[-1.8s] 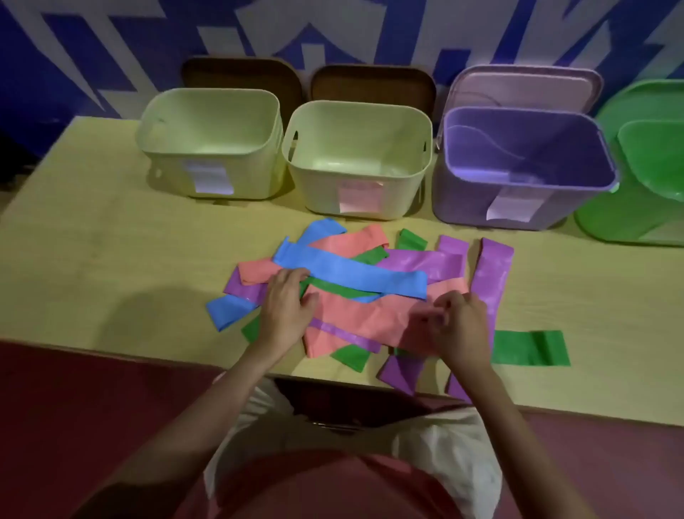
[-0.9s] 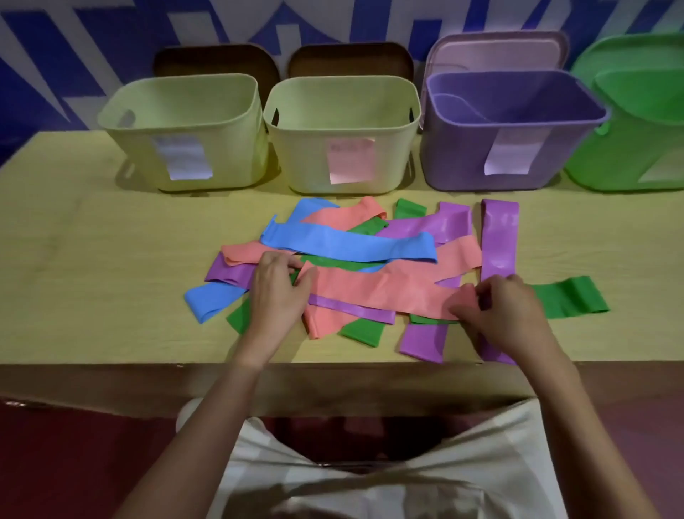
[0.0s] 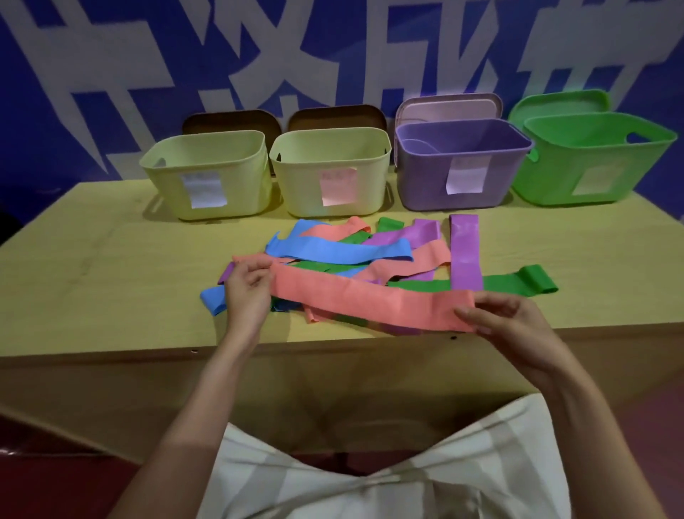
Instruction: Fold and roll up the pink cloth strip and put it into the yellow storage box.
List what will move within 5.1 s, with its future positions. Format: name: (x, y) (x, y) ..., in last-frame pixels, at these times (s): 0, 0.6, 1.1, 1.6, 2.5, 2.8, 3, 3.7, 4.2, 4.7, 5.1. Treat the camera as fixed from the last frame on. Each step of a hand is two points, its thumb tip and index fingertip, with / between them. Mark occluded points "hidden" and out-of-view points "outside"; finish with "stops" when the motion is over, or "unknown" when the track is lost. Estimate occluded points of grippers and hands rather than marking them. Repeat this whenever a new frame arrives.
pink cloth strip: (370, 301) (288, 271) (168, 275) (157, 280) (145, 282) (147, 281) (149, 282) (147, 281) (144, 279) (149, 278) (140, 293)
left hand: (269, 271)/(270, 262) (177, 279)/(181, 271) (138, 255)/(139, 233) (132, 254)/(125, 241) (168, 333)/(168, 333) (167, 334)/(169, 337) (167, 338)/(171, 342) (161, 355)/(160, 323) (157, 330)/(158, 319) (167, 320)/(163, 323) (152, 332)/(154, 333)
right hand: (456, 317)/(448, 304) (362, 269)/(364, 270) (203, 306)/(194, 307) (179, 325)/(171, 324) (183, 329)/(181, 325) (190, 324)/(190, 325) (192, 325)/(194, 325) (191, 338)/(183, 312) (177, 331)/(174, 302) (195, 326)/(182, 307) (163, 328)/(160, 316)

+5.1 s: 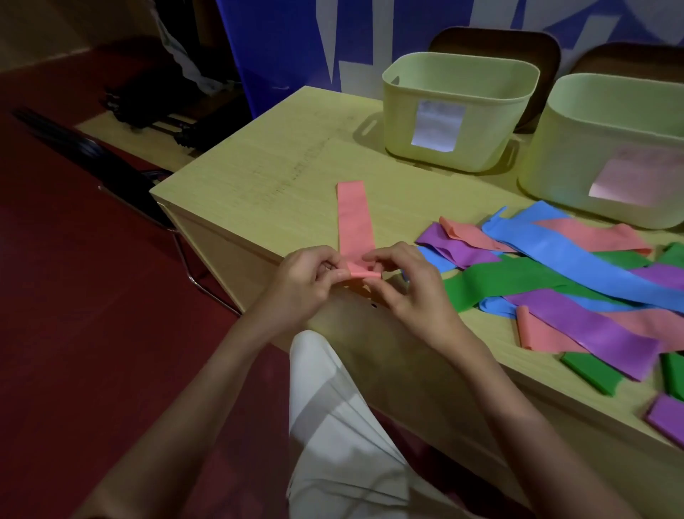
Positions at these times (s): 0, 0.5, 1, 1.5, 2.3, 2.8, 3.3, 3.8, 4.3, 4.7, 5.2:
pink cloth strip: (355, 228) (396, 285) (529, 381) (599, 378) (674, 376) (675, 374) (681, 373) outside outside outside (675, 373)
left hand: (349, 272)/(351, 274) (391, 246)/(384, 239) (523, 251)/(516, 266) (611, 277)/(576, 310) (674, 269)/(640, 297) (657, 269)/(651, 311) outside/(655, 318) outside/(657, 319) (676, 268)/(641, 313) outside/(645, 321) (663, 274)/(640, 313)
right hand: (364, 276)/(362, 260) (412, 246)/(412, 245) (552, 271)/(558, 285) (632, 317)/(667, 315) outside outside outside outside outside outside outside

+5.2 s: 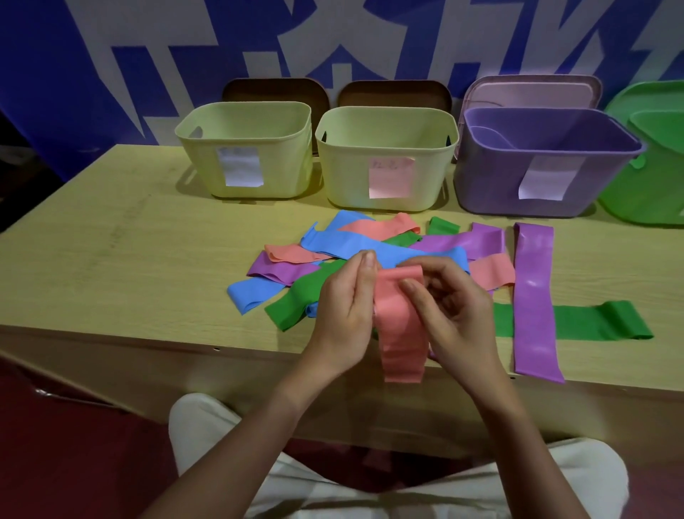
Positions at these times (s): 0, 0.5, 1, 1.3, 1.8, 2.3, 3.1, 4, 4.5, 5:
pink cloth strip: (400, 321) (401, 326) (393, 322) (396, 321) (391, 316) (399, 323) (396, 318) (386, 315) (395, 320) (391, 318)
left hand: (371, 255)/(372, 286) (376, 268)/(374, 287) (360, 253)/(358, 288) (370, 255)/(362, 295) (360, 258)/(355, 292) (370, 260)/(367, 298) (369, 258)/(364, 297) (357, 263)/(365, 298) (372, 276)/(366, 307) (360, 260)/(358, 300)
right hand: (403, 280)/(400, 266) (402, 282)/(400, 287) (401, 279)/(399, 247) (403, 283)/(401, 276) (395, 284)/(400, 246) (397, 288)/(399, 274) (396, 284)/(398, 269) (386, 295)/(389, 259) (390, 289)/(399, 288) (395, 287)/(392, 269)

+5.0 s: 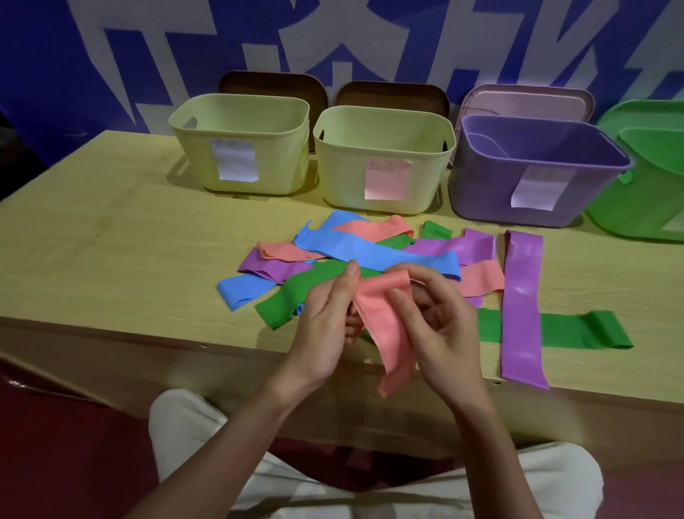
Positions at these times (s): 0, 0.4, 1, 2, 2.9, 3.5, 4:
left hand: (356, 261)/(352, 301) (361, 269)/(356, 307) (361, 268)/(361, 316) (350, 267)/(350, 314) (363, 267)/(358, 315) (384, 277)/(369, 320) (372, 266)/(365, 310)
right hand: (390, 290)/(387, 272) (383, 291)/(386, 284) (387, 293)/(392, 292) (383, 298)/(380, 276) (391, 297)/(387, 275) (397, 292)/(387, 290) (392, 294)/(393, 288)

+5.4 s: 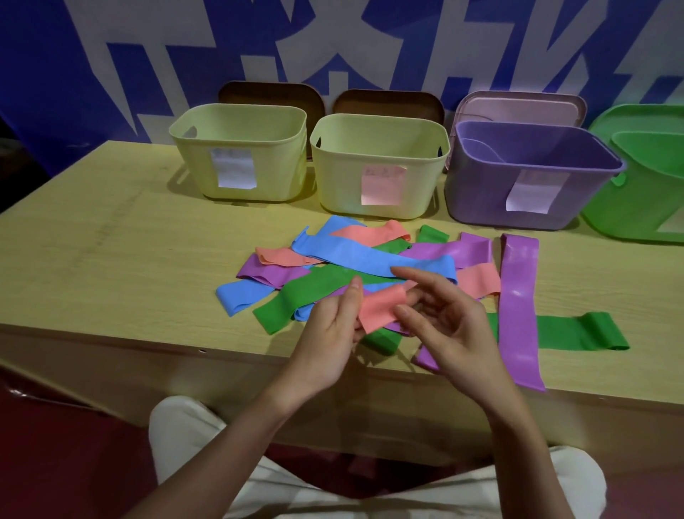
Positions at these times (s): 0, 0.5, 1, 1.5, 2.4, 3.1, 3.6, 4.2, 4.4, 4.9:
pink cloth strip: (382, 308) (380, 321) (369, 333) (376, 219) (406, 178) (419, 176) hidden hidden hidden hidden
pink cloth strip: (468, 281) (468, 281) (468, 281) (468, 281) (468, 281) (468, 281) (468, 281) (468, 281) (411, 273) (406, 244)
left hand: (357, 279)/(356, 322) (366, 291)/(371, 340) (369, 328)/(379, 339) (369, 222)/(374, 223) (411, 179)/(404, 175) (408, 155)/(399, 164) (369, 195)/(372, 200) (334, 338)/(344, 324) (344, 333)/(343, 330) (376, 226)/(378, 218)
right hand: (393, 308)/(390, 273) (398, 318)/(387, 302) (385, 326)/(368, 310) (418, 230)/(417, 201) (437, 139)/(440, 130) (438, 124)/(443, 111) (434, 252)/(428, 238) (397, 325)/(389, 302) (392, 316)/(393, 319) (444, 233)/(405, 263)

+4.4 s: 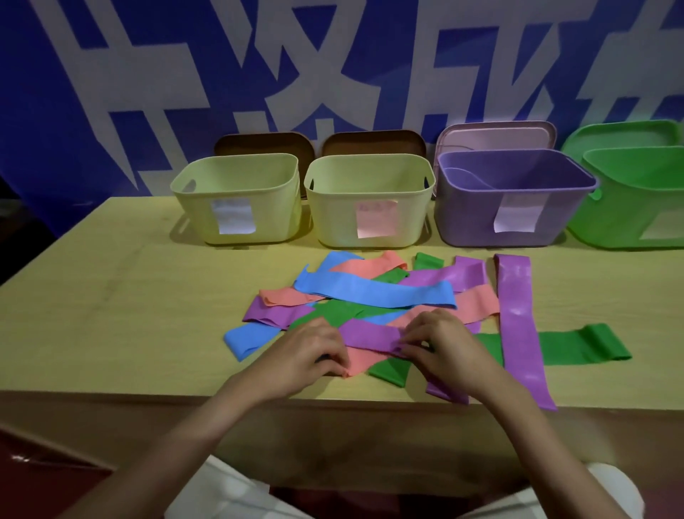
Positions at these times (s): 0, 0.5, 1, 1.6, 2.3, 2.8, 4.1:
pink cloth strip: (410, 317) (403, 287) (373, 232) (248, 314) (197, 305) (201, 323) (191, 319)
left hand: (353, 369)/(351, 365) (374, 264)/(375, 257) (313, 182)/(322, 176) (169, 269)/(169, 267) (177, 248)/(178, 248) (194, 304)/(197, 299) (193, 387)/(199, 386)
right hand: (398, 346)/(399, 349) (437, 265)/(405, 294) (449, 295)/(444, 296) (306, 335)/(304, 333) (193, 374)/(187, 364) (224, 377)/(215, 371) (223, 376)/(221, 377)

